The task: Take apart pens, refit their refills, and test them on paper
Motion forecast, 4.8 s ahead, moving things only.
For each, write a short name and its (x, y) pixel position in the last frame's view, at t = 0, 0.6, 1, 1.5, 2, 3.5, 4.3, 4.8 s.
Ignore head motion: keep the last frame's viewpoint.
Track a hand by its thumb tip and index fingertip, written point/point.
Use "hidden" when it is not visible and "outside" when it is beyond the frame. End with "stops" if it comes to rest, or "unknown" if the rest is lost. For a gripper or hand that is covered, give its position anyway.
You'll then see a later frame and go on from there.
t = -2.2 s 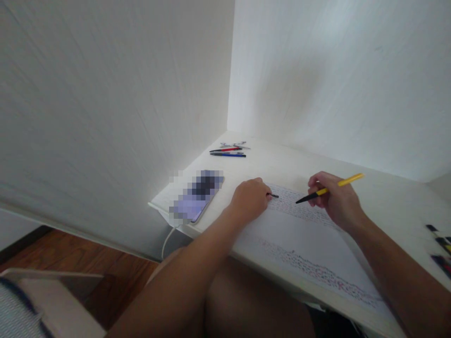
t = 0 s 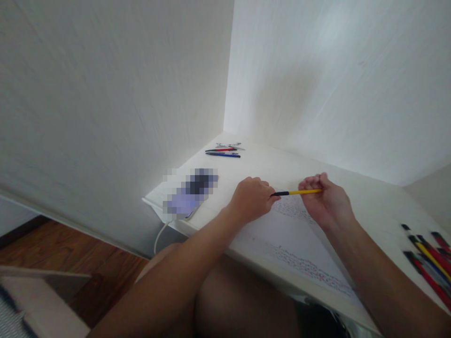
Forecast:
yellow pen barrel: (307, 192) (314, 200) (322, 201) (303, 186) (297, 188) (293, 186) (297, 181) (300, 189)
black pen grip section: (280, 193) (299, 202) (310, 204) (279, 190) (279, 191) (273, 183) (274, 181) (279, 187)
left hand: (280, 198)/(268, 197) (303, 208)/(286, 208) (320, 210)/(292, 221) (286, 192)/(273, 198) (280, 190)/(264, 205) (274, 185)/(269, 188) (273, 177)/(266, 200) (276, 189)/(277, 187)
right hand: (319, 167)/(324, 183) (349, 170)/(355, 197) (354, 170)/(366, 193) (307, 171)/(306, 183) (298, 182)/(292, 185) (296, 180)/(296, 185) (304, 180)/(303, 181) (296, 185)/(298, 191)

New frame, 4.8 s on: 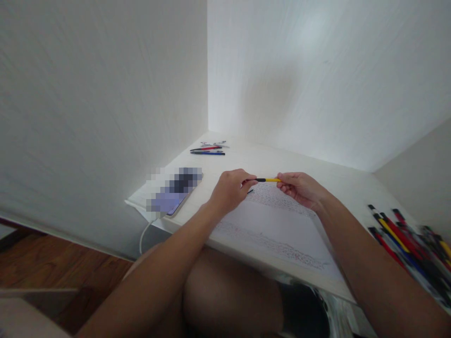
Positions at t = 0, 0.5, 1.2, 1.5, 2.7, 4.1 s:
yellow pen barrel: (278, 179) (275, 175) (272, 178) (269, 182) (281, 180) (271, 185)
black pen grip section: (259, 179) (254, 176) (255, 177) (255, 178) (243, 174) (241, 175)
left hand: (255, 181)/(256, 179) (249, 172)/(248, 186) (250, 171)/(248, 185) (250, 177)/(249, 183) (240, 168)/(238, 177) (238, 169)/(234, 172)
right hand: (274, 176)/(277, 182) (274, 177)/(275, 176) (271, 179)/(272, 177) (268, 180)/(267, 182) (287, 178)/(287, 178) (263, 186)/(262, 188)

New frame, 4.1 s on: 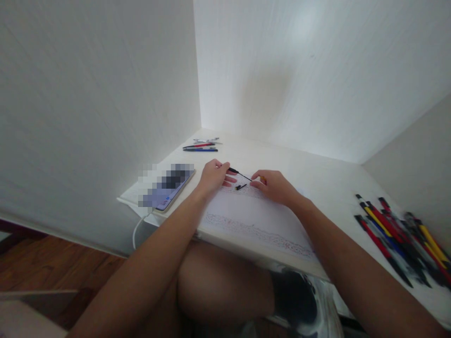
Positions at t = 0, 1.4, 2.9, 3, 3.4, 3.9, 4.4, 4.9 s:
yellow pen barrel: (262, 178) (275, 175) hidden hidden (270, 183) stops
thin pen refill: (245, 177) (257, 172) (267, 165) (264, 166) (271, 163) (315, 228) (326, 231) (336, 241)
left hand: (229, 164)/(225, 167) (233, 168)/(233, 173) (250, 177)/(251, 182) (252, 179)/(252, 184) (252, 179)/(247, 185) (251, 182)/(243, 188) (249, 184)/(242, 189) (249, 188)/(242, 189)
right hand: (254, 180)/(253, 182) (265, 175)/(265, 179) (256, 173)/(257, 175) (254, 174)/(253, 179) (262, 166)/(264, 170) (295, 234)/(297, 235) (306, 238)/(309, 239) (315, 245)/(317, 246)

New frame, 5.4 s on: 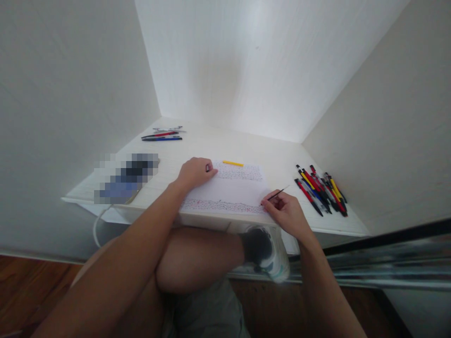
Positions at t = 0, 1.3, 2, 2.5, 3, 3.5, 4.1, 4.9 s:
thin pen refill: (276, 194) (254, 171) (246, 168) stops
right hand: (262, 201)/(264, 203) (245, 177)/(245, 180) (237, 175)/(238, 177) stops

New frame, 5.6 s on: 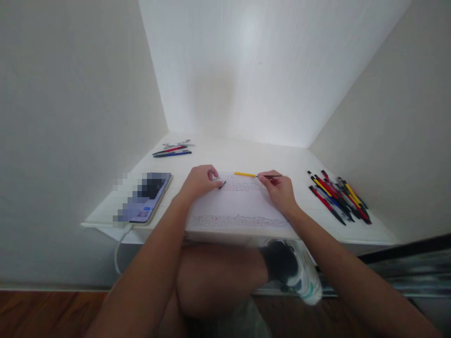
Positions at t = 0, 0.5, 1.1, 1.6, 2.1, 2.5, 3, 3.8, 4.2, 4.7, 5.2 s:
black pen grip section: hidden hidden hidden hidden hidden (210, 173) (219, 171) (228, 173) (228, 171) (228, 171) (226, 168)
thin pen refill: (271, 177) (245, 157) (240, 165) (244, 160) (243, 162) (245, 162) (243, 162) (243, 158) (244, 157) (244, 158) (236, 163)
left hand: (220, 183)/(216, 179) (218, 185)/(217, 182) (212, 175)/(213, 179) (218, 170)/(220, 172) (221, 170)/(221, 174) (207, 165)/(209, 164) (215, 174)/(218, 171) (224, 175)/(227, 174) (223, 174)/(226, 173) (223, 173)/(226, 173) (221, 171)/(223, 170)
right hand: (259, 176)/(257, 179) (236, 160)/(233, 162) (231, 170)/(229, 171) (235, 163)/(235, 166) (233, 167)/(232, 169) (235, 167)/(235, 166) (236, 167)/(239, 161) (236, 166)/(249, 143) (237, 165)/(248, 142) (237, 165)/(248, 144) (235, 169)/(234, 152)

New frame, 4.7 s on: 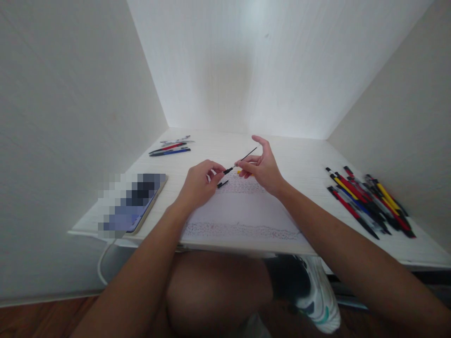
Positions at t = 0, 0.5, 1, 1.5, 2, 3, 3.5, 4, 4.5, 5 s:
black pen grip section: (227, 171) (224, 168) (214, 167) (210, 173) (208, 175) (204, 178) stops
thin pen refill: (247, 155) (237, 162) (222, 161) (216, 169) (218, 169) hidden hidden hidden hidden hidden
left hand: (221, 174)/(225, 173) (219, 172)/(222, 170) (210, 171)/(212, 169) (204, 175)/(207, 176) (214, 163)/(216, 162) (240, 155)/(244, 155) (246, 148)/(243, 147) (247, 148)/(244, 149) stops
right hand: (237, 164)/(251, 138) (235, 169)/(235, 149) (237, 176)/(233, 180) (239, 169)/(233, 169) (263, 151)/(259, 144) (255, 157)/(254, 150) (252, 153)/(254, 148) (250, 154)/(252, 150) (250, 154)/(251, 151) (250, 155)/(249, 153)

